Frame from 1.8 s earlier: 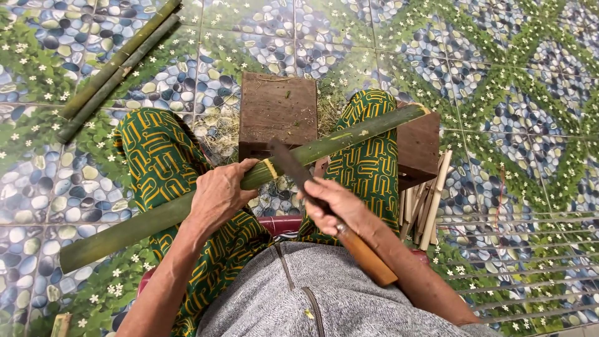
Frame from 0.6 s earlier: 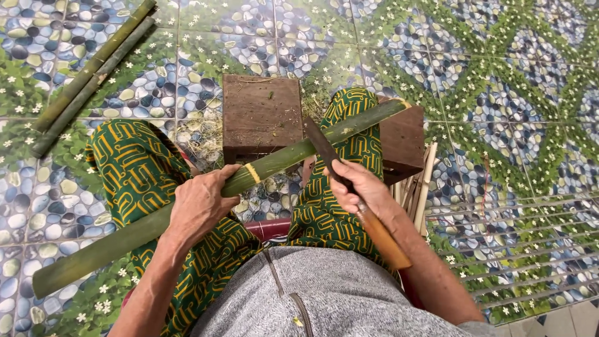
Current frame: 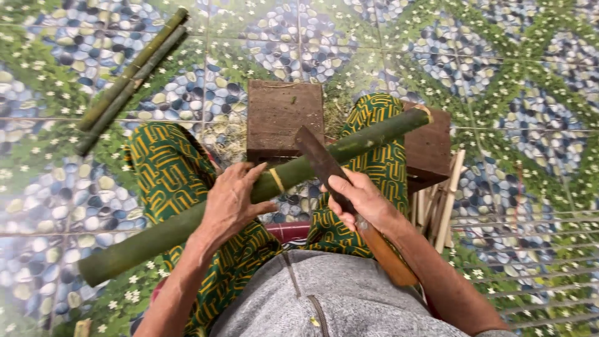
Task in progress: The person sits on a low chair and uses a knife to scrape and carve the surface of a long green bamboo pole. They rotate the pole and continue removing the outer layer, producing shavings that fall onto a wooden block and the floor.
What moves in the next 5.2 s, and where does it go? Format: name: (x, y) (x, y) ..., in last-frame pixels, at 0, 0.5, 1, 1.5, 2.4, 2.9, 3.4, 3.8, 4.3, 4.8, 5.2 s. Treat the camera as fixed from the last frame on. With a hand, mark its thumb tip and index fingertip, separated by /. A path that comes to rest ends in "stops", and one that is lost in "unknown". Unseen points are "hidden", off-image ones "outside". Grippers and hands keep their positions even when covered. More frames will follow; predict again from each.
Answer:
long thick green bamboo pole: (269, 184) (267, 182) (269, 180) (271, 180) (272, 181) (270, 185) (270, 185) (270, 186) (268, 186) (245, 177) (214, 185)
knife with wooden handle: (353, 206) (309, 221) (312, 219) (313, 219) (330, 208) (332, 222) (357, 204) (355, 212) (389, 195) (342, 198) (283, 194)
left hand: (274, 208)/(264, 166) (277, 181)/(271, 185) (260, 170)/(269, 154) (256, 171)/(267, 154) (276, 181)/(280, 166) (271, 204)/(261, 174) (270, 203)/(262, 174) (270, 203)/(263, 176) (267, 205)/(259, 176) (245, 194)/(231, 171) (218, 199)/(200, 187)
right hand: (331, 178)/(324, 186) (282, 204)/(278, 212) (286, 200)/(282, 212) (287, 200)/(283, 211) (309, 182)/(296, 187) (310, 195)/(298, 204) (337, 171)/(327, 183) (335, 176)/(329, 189) (374, 160)/(368, 169) (323, 168)/(312, 163) (260, 171)/(252, 173)

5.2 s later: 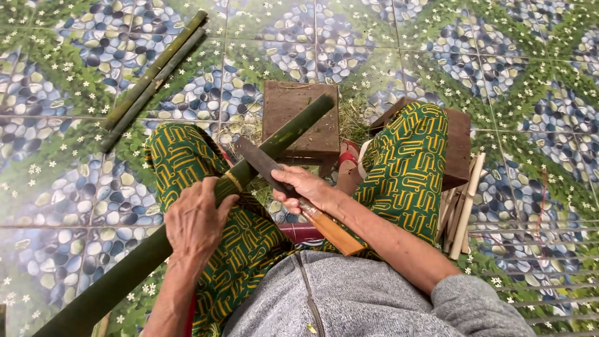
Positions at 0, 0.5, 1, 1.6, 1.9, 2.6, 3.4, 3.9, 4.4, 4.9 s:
long thick green bamboo pole: (228, 185) (235, 186) (240, 185) (241, 185) (241, 185) (238, 185) (242, 183) (257, 188) stops
knife with wooden handle: (296, 196) (290, 201) (304, 199) (308, 192) (305, 189) (314, 179) (353, 167) (343, 202) (336, 206) (361, 192)
left hand: (232, 200)/(214, 188) (241, 200)/(222, 187) (247, 194)/(228, 180) (247, 195)/(228, 182) (248, 194)/(229, 182) (247, 195)/(226, 185) (251, 193)/(233, 172) (269, 202)/(251, 176) stops
right hand: (273, 172)/(265, 174) (267, 179)/(262, 185) (280, 170)/(280, 181) (286, 161)/(290, 172) (282, 162)/(288, 173) (304, 153)/(302, 165) (335, 136)/(324, 140) (326, 175)/(314, 178) (317, 179)/(309, 185) (346, 163)/(338, 169)

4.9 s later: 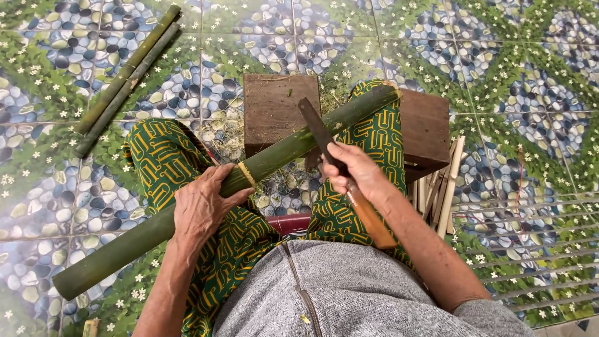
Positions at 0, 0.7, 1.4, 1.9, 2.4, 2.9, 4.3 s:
knife with wooden handle: (345, 175) (325, 192) (327, 186) (320, 192) (314, 197) (335, 179) (322, 195)
right hand: (328, 147)/(322, 154) (303, 167)/(296, 174) (308, 158)/(303, 167) (298, 164)/(294, 167) (291, 173)/(285, 182) (319, 151)/(314, 161) (301, 169)/(295, 180)

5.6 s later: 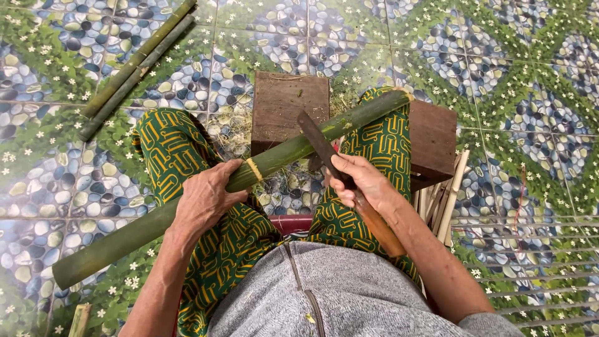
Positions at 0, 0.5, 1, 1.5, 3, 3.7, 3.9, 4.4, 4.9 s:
knife with wooden handle: (349, 185) (338, 195) (349, 182) (333, 203) (314, 209) (307, 208) (333, 190) (309, 206) (331, 188)
right hand: (330, 157)/(325, 168) (320, 171)/(311, 182) (332, 154)/(327, 164) (314, 175)/(309, 189) (291, 183)/(283, 189) (286, 184)/(278, 190) (314, 161)/(307, 166) (288, 179)/(284, 189) (312, 156)/(310, 165)

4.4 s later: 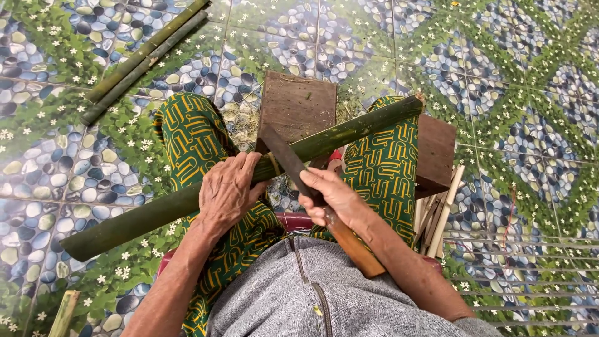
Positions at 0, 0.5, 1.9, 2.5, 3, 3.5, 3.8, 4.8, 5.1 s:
long thick green bamboo pole: (266, 167) (266, 167) (264, 166) (264, 165) (260, 170) (261, 173) stops
knife with wooden handle: (320, 201) (342, 186) (353, 188) (371, 176) (369, 179) (357, 192) (352, 194) (370, 181) (368, 186)
left hand: (266, 184)/(258, 159) (265, 185)/(258, 159) (266, 183)/(256, 159) (269, 182)/(257, 156) (272, 181)/(267, 153) (279, 186)/(269, 152) (274, 185)/(267, 156) (274, 184)/(266, 155) (279, 183)/(267, 156)
right hand: (302, 174)/(296, 183) (327, 153)/(324, 162) (339, 158)/(331, 163) (365, 146)/(358, 154) (363, 150)/(354, 141) (346, 163)/(336, 168) (339, 168)/(329, 177) (373, 158)/(355, 162) (361, 178)/(357, 172)

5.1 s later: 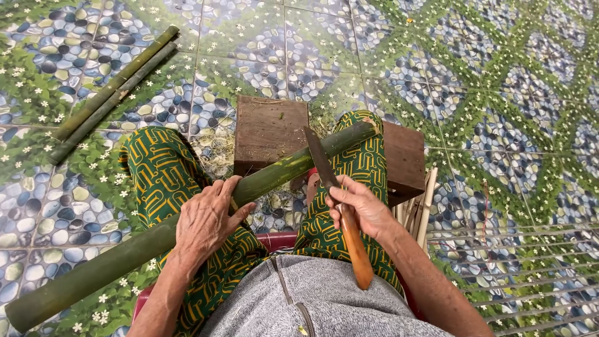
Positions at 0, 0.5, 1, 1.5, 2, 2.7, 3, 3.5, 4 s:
knife with wooden handle: (338, 198) (386, 148) (381, 146) (372, 161) (356, 181) (347, 189) (329, 199) (345, 188) (335, 181)
right hand: (330, 191)/(326, 186) (375, 131)/(376, 139) (373, 127)/(372, 135) (364, 139)/(361, 146) (344, 164)/(343, 167) (337, 172)/(334, 179) (318, 185)/(317, 193) (337, 172)/(331, 176) (329, 183)/(327, 159)

